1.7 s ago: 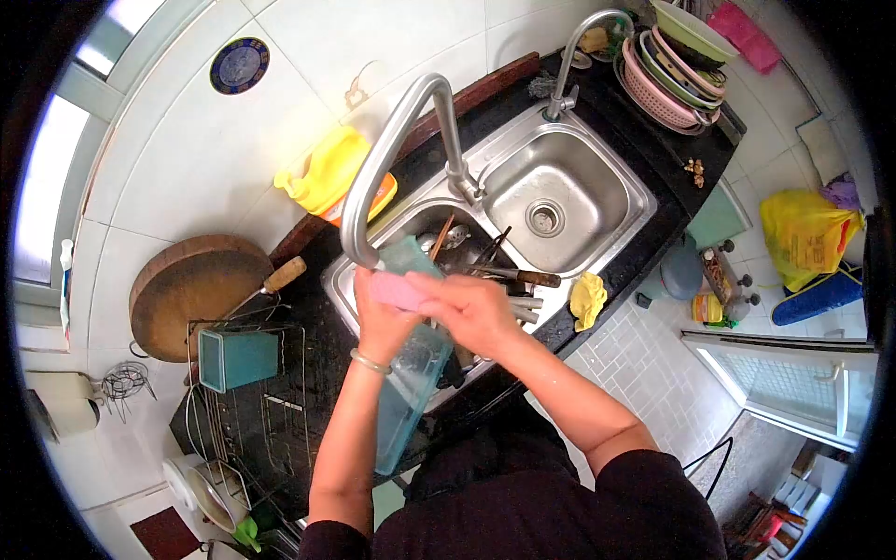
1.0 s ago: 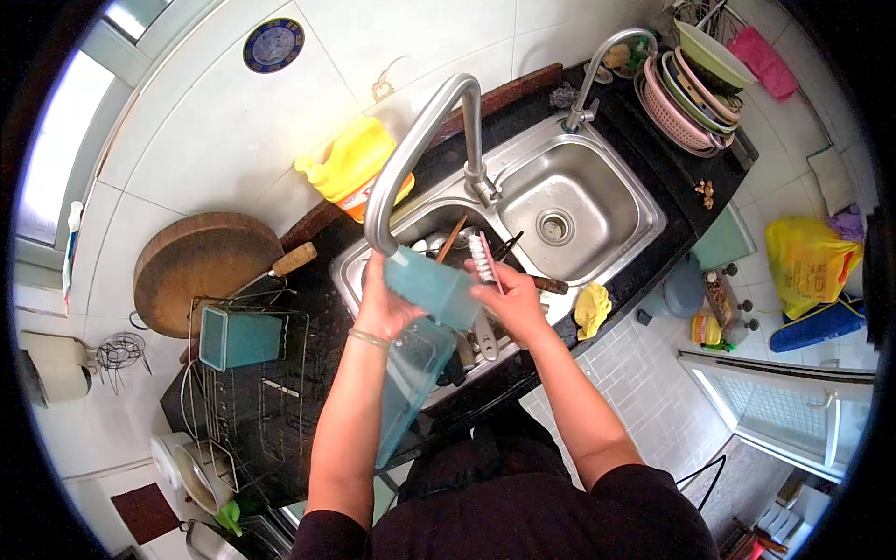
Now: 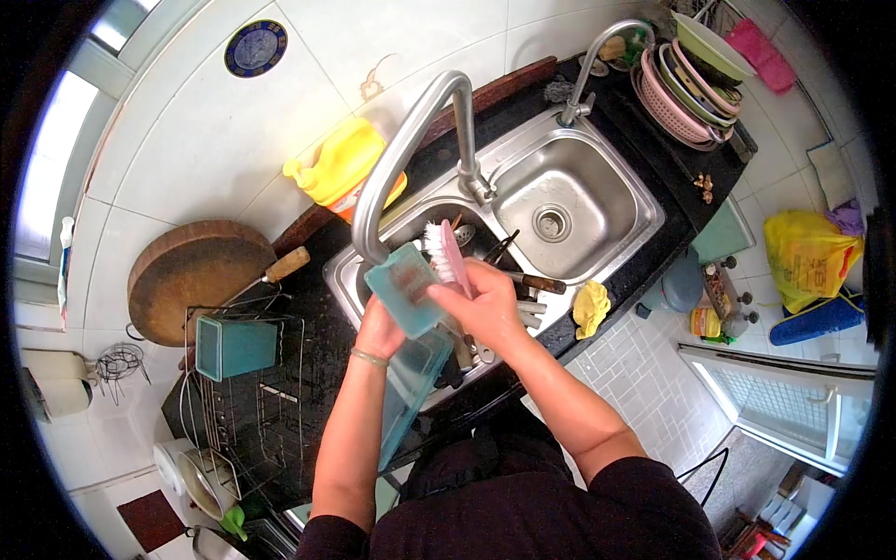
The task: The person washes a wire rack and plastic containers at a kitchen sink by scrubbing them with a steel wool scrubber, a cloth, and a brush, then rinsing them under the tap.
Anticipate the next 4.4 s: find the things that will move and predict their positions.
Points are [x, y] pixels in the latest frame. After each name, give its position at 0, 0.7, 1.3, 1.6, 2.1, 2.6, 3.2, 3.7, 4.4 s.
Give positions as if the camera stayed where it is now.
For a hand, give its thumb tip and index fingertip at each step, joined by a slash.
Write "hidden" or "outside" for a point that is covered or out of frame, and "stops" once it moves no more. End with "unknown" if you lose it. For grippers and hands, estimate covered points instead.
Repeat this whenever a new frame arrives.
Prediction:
teal plastic utensil holder: [409, 290] [433, 288] [414, 300] [417, 306] [412, 290] [406, 283] [397, 298] [430, 311] [402, 280]
pink scrub brush: [447, 255] [471, 216] [455, 230] [417, 247] [429, 268] [454, 259] [474, 251] [481, 222] [418, 305]
left hand: [391, 275]/[410, 263] [421, 316]/[404, 259] [414, 300]/[399, 287] [413, 300]/[397, 286] [419, 310]/[390, 283] [410, 307]/[374, 284] [383, 290]/[395, 287] [399, 296]/[427, 291] [368, 269]/[395, 262]
right hand: [432, 291]/[443, 283] [461, 251]/[460, 251] [469, 247]/[460, 224] [446, 263]/[437, 243] [454, 282]/[441, 261] [473, 277]/[467, 255] [478, 279]/[476, 256] [482, 245]/[479, 224] [438, 328]/[431, 301]

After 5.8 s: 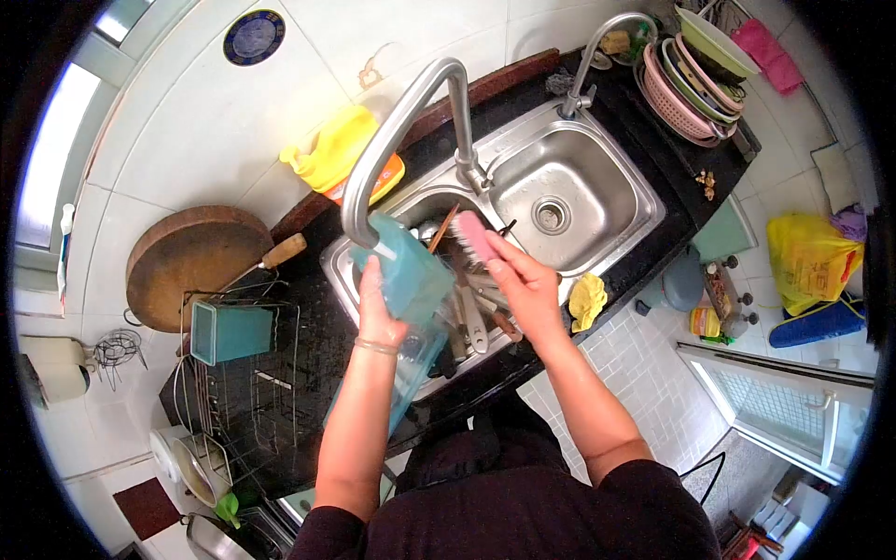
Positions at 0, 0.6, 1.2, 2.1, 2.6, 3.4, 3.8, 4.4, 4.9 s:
teal plastic utensil holder: [405, 269] [402, 278] [394, 279] [384, 274] [378, 268] [379, 270] [362, 286] [394, 279] [407, 250]
pink scrub brush: [475, 238] [431, 261] [448, 238] [440, 257] [441, 278] [445, 238] [402, 293] [392, 293] [512, 250]
left hand: [373, 253]/[398, 243] [375, 261]/[404, 252] [366, 265]/[394, 258] [351, 270]/[380, 256] [345, 261]/[373, 250] [349, 276]/[376, 256] [331, 271]/[370, 259] [353, 268]/[394, 260] [428, 272]/[380, 234]
right hand: [484, 264]/[484, 235] [467, 269]/[448, 255] [463, 259]/[458, 236] [454, 277]/[450, 256] [461, 293]/[450, 277] [411, 294]/[428, 235] [423, 305]/[416, 271] [426, 294]/[422, 263] [519, 269]/[523, 245]

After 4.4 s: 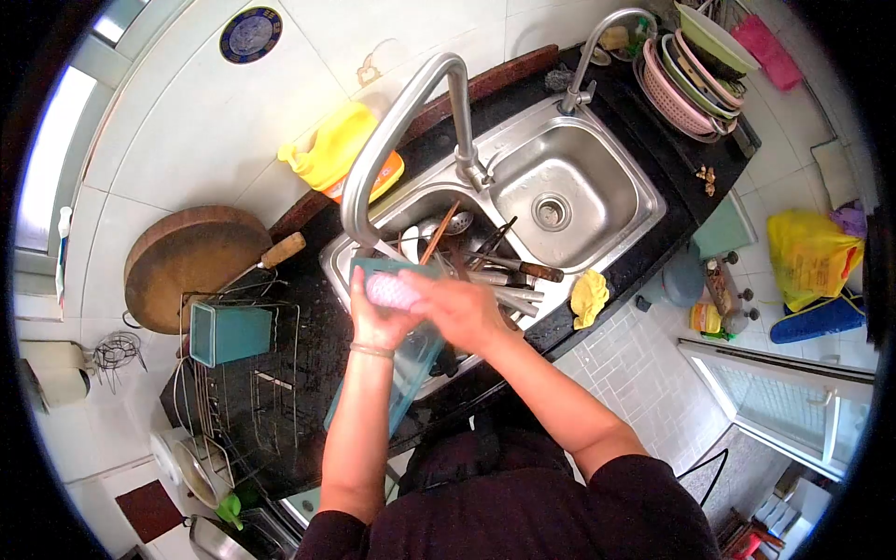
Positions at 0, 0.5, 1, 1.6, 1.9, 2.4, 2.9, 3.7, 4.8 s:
teal plastic utensil holder: [395, 277] [408, 248] [400, 271] [402, 312] [338, 397] [193, 485] [190, 490] [187, 493] [233, 458]
pink scrub brush: [393, 291] [514, 247] [511, 248] [510, 162] [508, 136] [485, 200] [472, 226] [486, 238] [479, 253]
left hand: [353, 267]/[395, 258] [429, 270]/[380, 232] [432, 305]/[361, 252] [350, 314]/[401, 304] [318, 437]/[299, 384] [194, 488]/[186, 506] [200, 486]/[188, 525] [198, 516]/[196, 530] [229, 478]/[226, 473]
right hand: [427, 292]/[423, 261] [520, 265]/[525, 241] [520, 268]/[523, 245] [493, 177]/[487, 187] [496, 152]/[492, 163] [471, 221]/[469, 229] [457, 250]/[456, 256] [469, 261]/[467, 265] [461, 277]/[462, 280]

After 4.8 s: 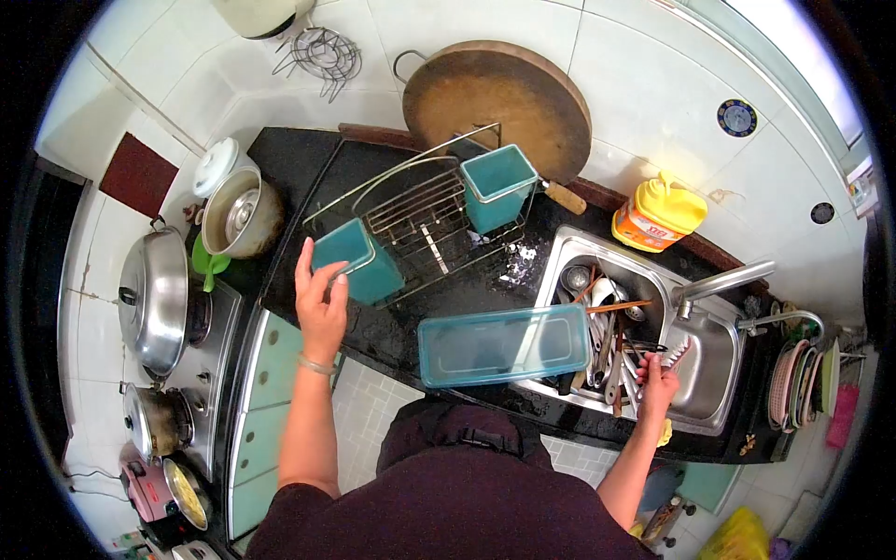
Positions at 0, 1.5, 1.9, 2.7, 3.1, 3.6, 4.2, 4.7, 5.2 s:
pink scrub brush: [675, 354] [611, 357] [596, 354] [451, 328] [453, 326] [467, 328] [528, 349] [614, 372] [597, 349]
left hand: [341, 275]/[341, 267] [339, 270]/[333, 263] [347, 272]/[346, 266] [333, 244]/[330, 235] [328, 230]/[326, 227] [329, 235]/[327, 231] [328, 234]/[329, 226] [329, 248]/[333, 232] [353, 281]/[344, 283]
right hand: [654, 354]/[645, 355] [596, 367]/[591, 367] [577, 363]/[572, 364] [456, 343]/[440, 326] [453, 342]/[442, 324] [455, 344]/[453, 325] [512, 359]/[512, 342] [592, 372]/[595, 364] [577, 354]/[577, 344]

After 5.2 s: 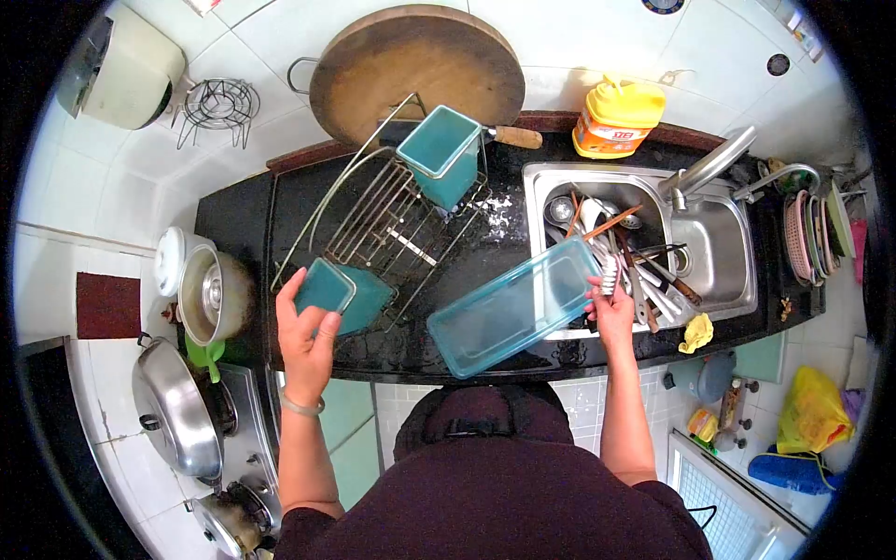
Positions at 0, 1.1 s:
pink scrub brush: [610, 276] [587, 261]
left hand: [338, 318]/[331, 323] [404, 334]/[394, 329]

